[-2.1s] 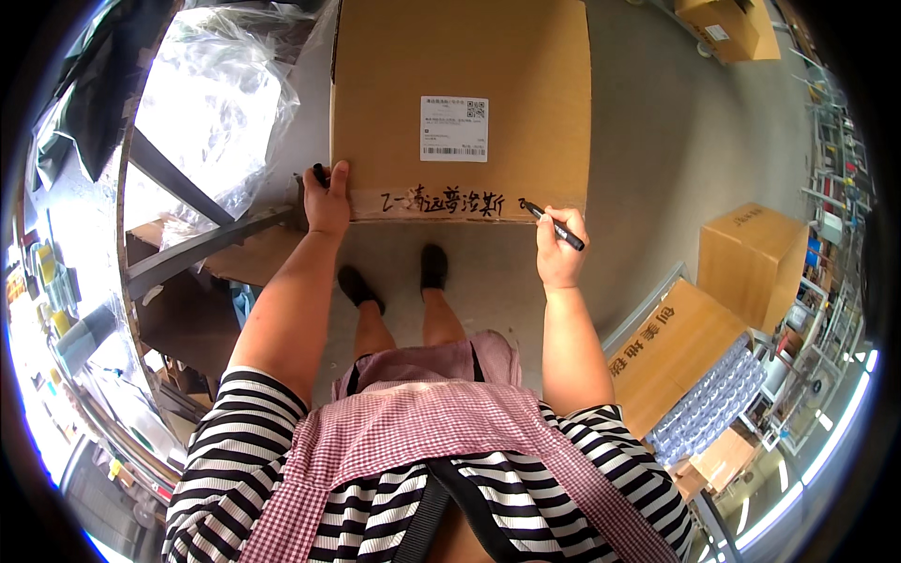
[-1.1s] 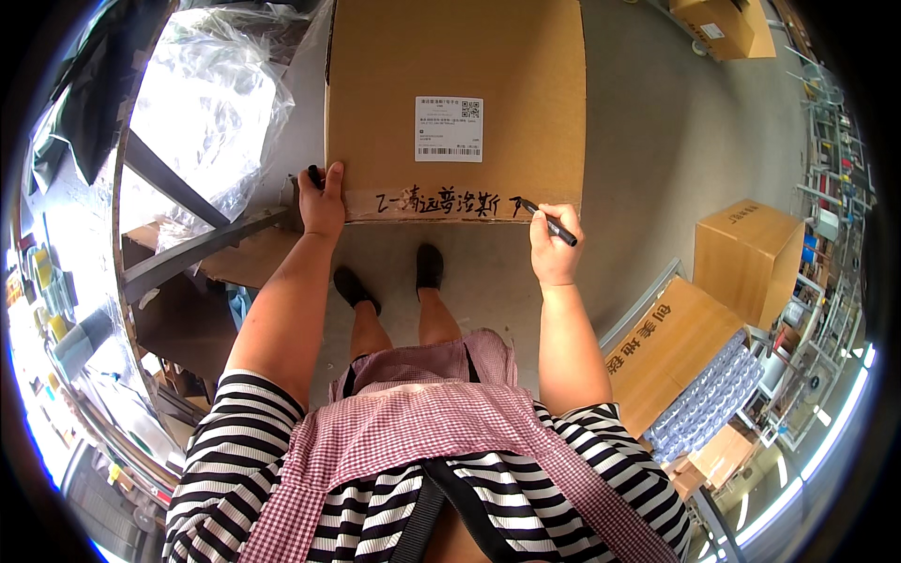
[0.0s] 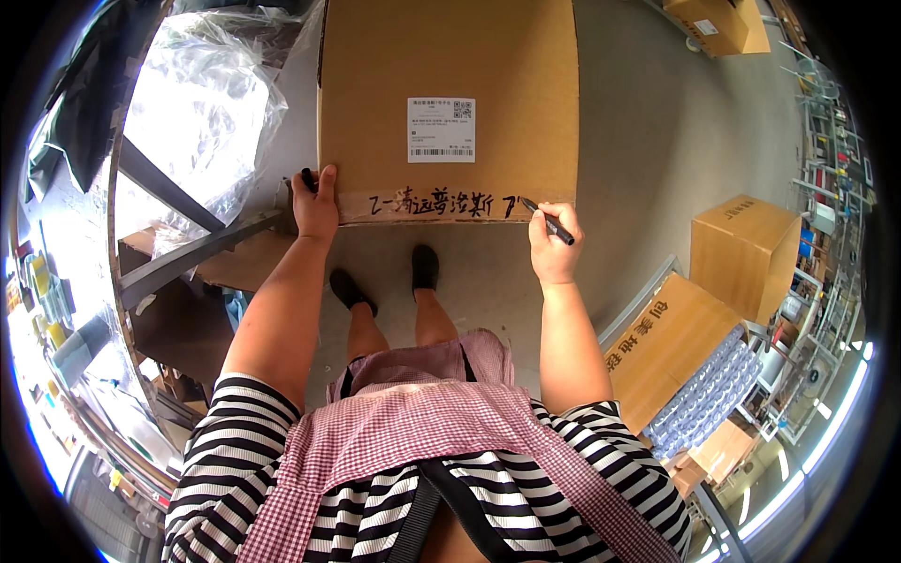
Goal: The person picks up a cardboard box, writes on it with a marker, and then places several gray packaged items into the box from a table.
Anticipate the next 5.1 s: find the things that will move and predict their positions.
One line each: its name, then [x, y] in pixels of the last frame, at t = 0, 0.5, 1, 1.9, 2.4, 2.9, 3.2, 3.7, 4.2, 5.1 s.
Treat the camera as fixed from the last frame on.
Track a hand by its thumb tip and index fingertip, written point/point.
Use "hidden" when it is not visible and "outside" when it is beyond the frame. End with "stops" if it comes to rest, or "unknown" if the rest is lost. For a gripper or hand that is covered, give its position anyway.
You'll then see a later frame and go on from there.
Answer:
black marker: [549, 222] [549, 227] [572, 227] [436, 312] [241, 375] [117, 391] [61, 403] [62, 365] [58, 374] [58, 374]
black marker cap: [308, 179] [308, 179] [306, 180] [330, 251] [205, 352] [114, 420] [73, 421] [67, 378] [62, 387] [62, 387]
thin blue pen: hidden hidden hidden hidden hidden [102, 400] [102, 400] [102, 400] [108, 394] [76, 415]
left hand: [332, 165]/[317, 181] [332, 166]/[316, 182] [330, 166]/[316, 183] [340, 251]/[343, 234] [233, 334]/[218, 312] [132, 405]/[106, 388] [79, 408]/[76, 406] [78, 366]/[66, 380] [132, 377]/[130, 362] [73, 410]/[67, 407]
right hand: [534, 214]/[542, 212] [536, 220]/[542, 219] [557, 216]/[563, 216] [416, 292]/[423, 279] [236, 362]/[237, 349] [112, 380]/[131, 349] [150, 370]/[153, 345] [228, 348]/[232, 321] [350, 330]/[355, 306] [327, 312]/[331, 289]

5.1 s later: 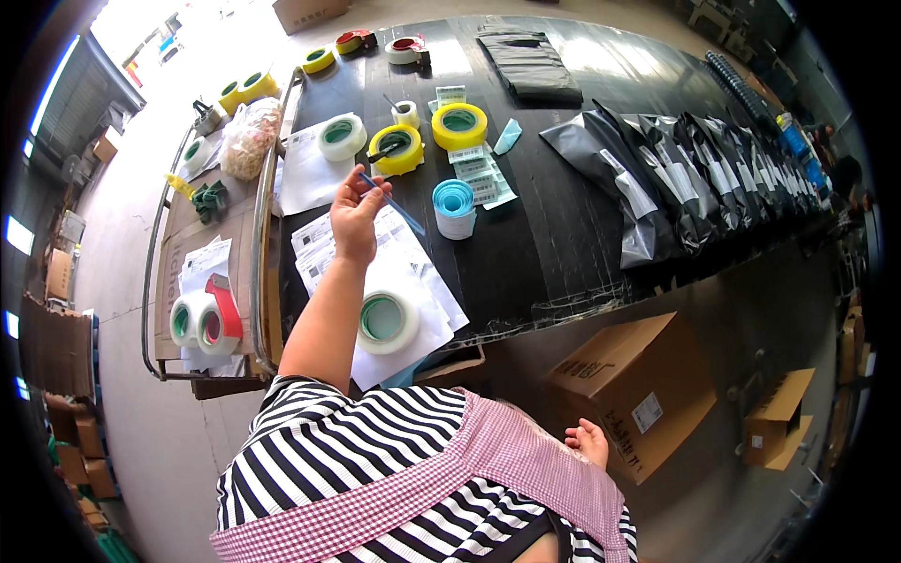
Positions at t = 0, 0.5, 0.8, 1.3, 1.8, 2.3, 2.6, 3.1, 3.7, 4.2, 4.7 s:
cardboard box with shipping label and handwriting: [636, 391] [636, 391] [636, 391] [636, 391] [634, 389] [693, 426] [736, 425] [737, 388] [746, 379] [743, 382] [756, 388]
thin blue pen: [393, 204] [385, 145] hidden hidden hidden hidden hidden hidden hidden hidden hidden
left hand: [376, 187]/[363, 167] [381, 145]/[375, 138] [375, 144]/[363, 129] [577, 399]/[586, 390] [611, 355]/[594, 341] [702, 383]/[697, 371] [746, 381]/[744, 369] [739, 366]/[733, 351] [773, 368]/[781, 350] [770, 365]/[769, 361] [769, 366]/[770, 364]
right hand: [579, 430]/[580, 423] [570, 433]/[571, 427] [567, 443]/[570, 435] [606, 503]/[606, 506] [656, 445]/[653, 450] [699, 477]/[690, 487] [730, 485]/[722, 493] [752, 438]/[748, 442] [746, 425]/[747, 419] [776, 421]/[781, 415] [766, 431]/[773, 428]

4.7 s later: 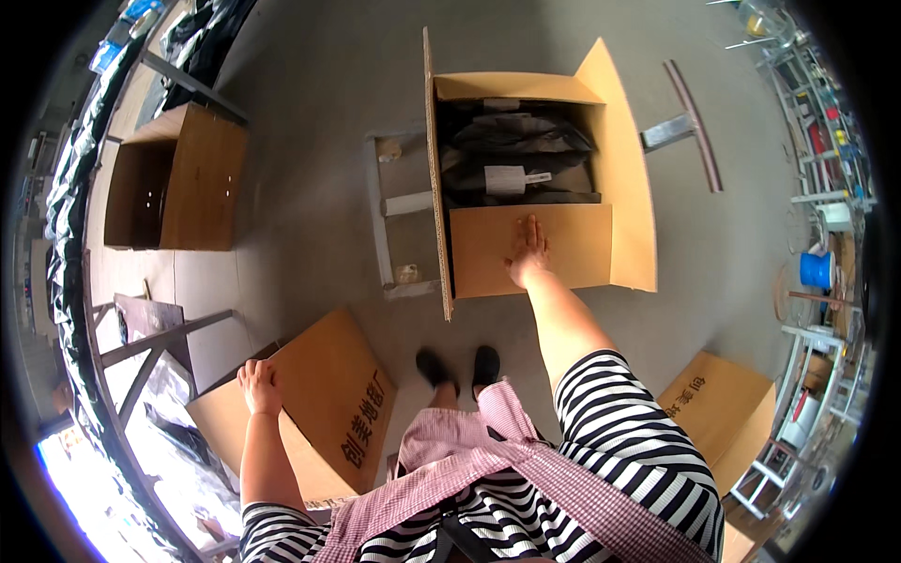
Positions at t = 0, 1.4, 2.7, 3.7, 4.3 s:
cardboard box with shipping label and handwriting: [310, 408] [302, 322] [283, 296] [304, 64] [442, 102]
cardboard box filled with dark packages: [532, 176] [529, 191] [512, 177] [506, 178] [596, 119]
left hand: [273, 373]/[270, 369] [352, 322]/[354, 292] [431, 258]/[445, 242] [136, 146]/[158, 125] [674, 247]/[684, 244]
right hand: [507, 259]/[522, 220] [494, 157]/[506, 138] [504, 228]/[523, 189] [499, 209]/[510, 189] [652, 152]/[636, 145]

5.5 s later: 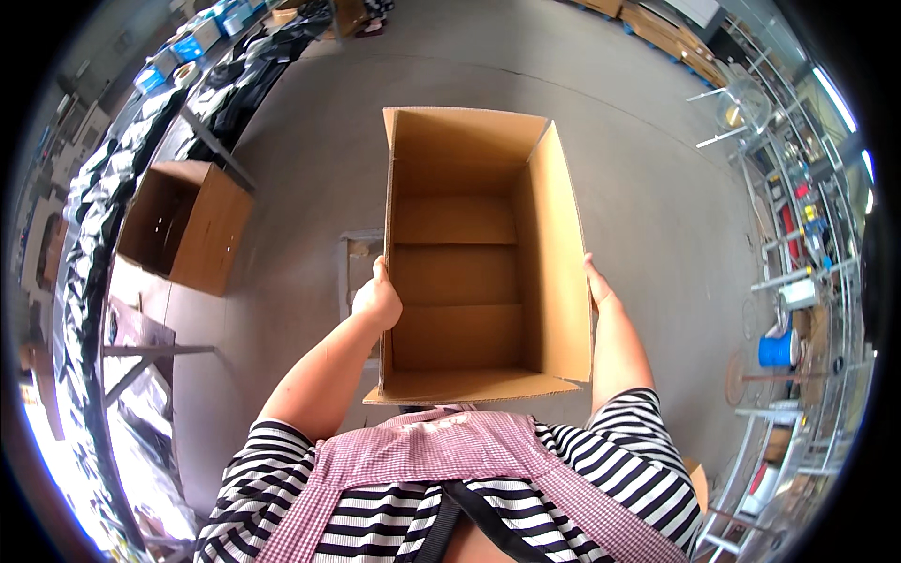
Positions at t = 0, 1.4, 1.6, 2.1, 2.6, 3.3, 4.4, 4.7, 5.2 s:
cardboard box with shipping label and handwriting: [479, 256] [303, 339] [263, 361] [216, 389] [210, 403] [183, 486] [174, 479] stops
metal hand cart with T-shaped handle: [360, 289] [404, 418] [338, 452] [241, 483] [227, 485] [225, 506] hidden hidden hidden
left hand: [386, 298]/[373, 258] [334, 473]/[325, 446] [271, 470]/[272, 463] [191, 463]/[187, 451] [198, 471]/[192, 460] [161, 519]/[152, 510] [124, 533]/[117, 526] [120, 525]/[111, 520] [124, 527]/[123, 526]
right hand: [585, 254]/[573, 261] [400, 423]/[412, 425] [367, 446]/[360, 424] [280, 487]/[274, 474] [256, 491]/[247, 478] [251, 521]/[242, 510] [126, 523]/[109, 497] [126, 516]/[111, 493] [124, 517]/[112, 490]

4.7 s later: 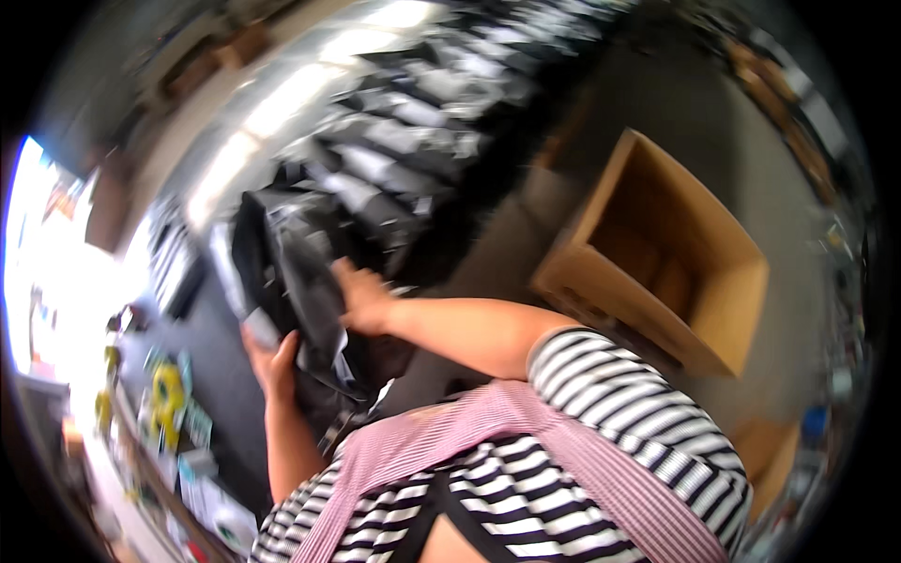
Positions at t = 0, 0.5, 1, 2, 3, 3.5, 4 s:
bundle of gray plastic packages: [303, 296] [311, 323] [302, 292] [656, 245] [615, 251] stops
bundle of gray plastic packages: [373, 162] [373, 162] [373, 162] [373, 162] [373, 162] [375, 183] [372, 196]
left hand: [292, 335]/[250, 317] [286, 345]/[253, 345] [274, 351]/[267, 330] [642, 253]/[638, 211] [645, 255]/[649, 235] [345, 207]/[298, 223] [380, 195]/[314, 196]
right hand: [345, 321]/[345, 259] [338, 321]/[357, 255] [349, 309]/[349, 233] [667, 279]/[680, 265] [633, 244]/[634, 236] [499, 150]/[488, 129] [397, 184]/[415, 131]

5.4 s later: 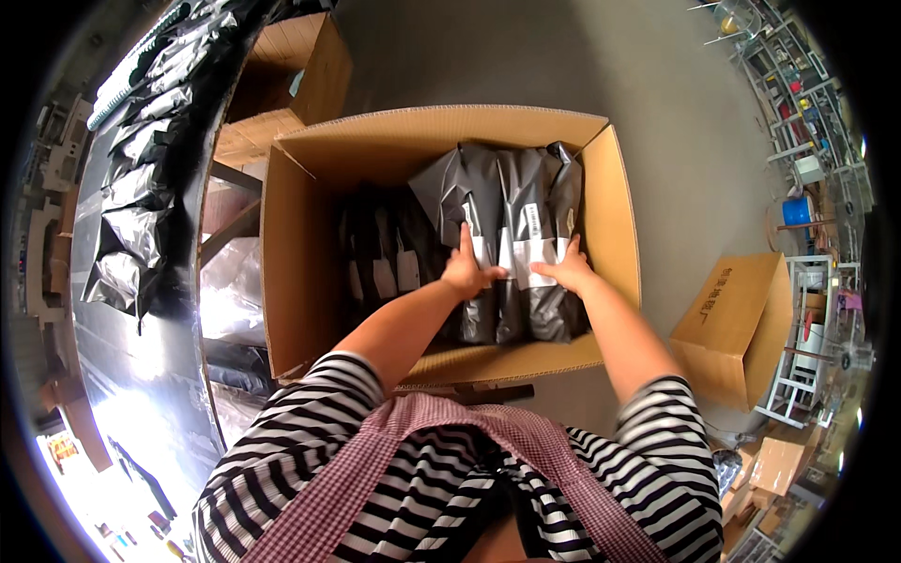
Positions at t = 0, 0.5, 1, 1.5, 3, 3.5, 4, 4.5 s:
bundle of gray plastic packages: [138, 218] [138, 218] [148, 225] [174, 212] [387, 210] [415, 228] [406, 233] [414, 251]
left hand: [495, 274]/[464, 231] [385, 296]/[374, 254] [122, 271]/[113, 288] [160, 246]/[130, 266] [367, 252]/[322, 202] [400, 253]/[362, 223] [387, 248]/[376, 217] [372, 258]/[348, 240]
right hand: [533, 267]/[578, 242] [467, 240]/[476, 203] [169, 216]/[165, 187] [158, 174]/[175, 117] [404, 267]/[438, 208] [445, 238]/[471, 229] [420, 225]/[443, 214] [448, 246]/[489, 219]

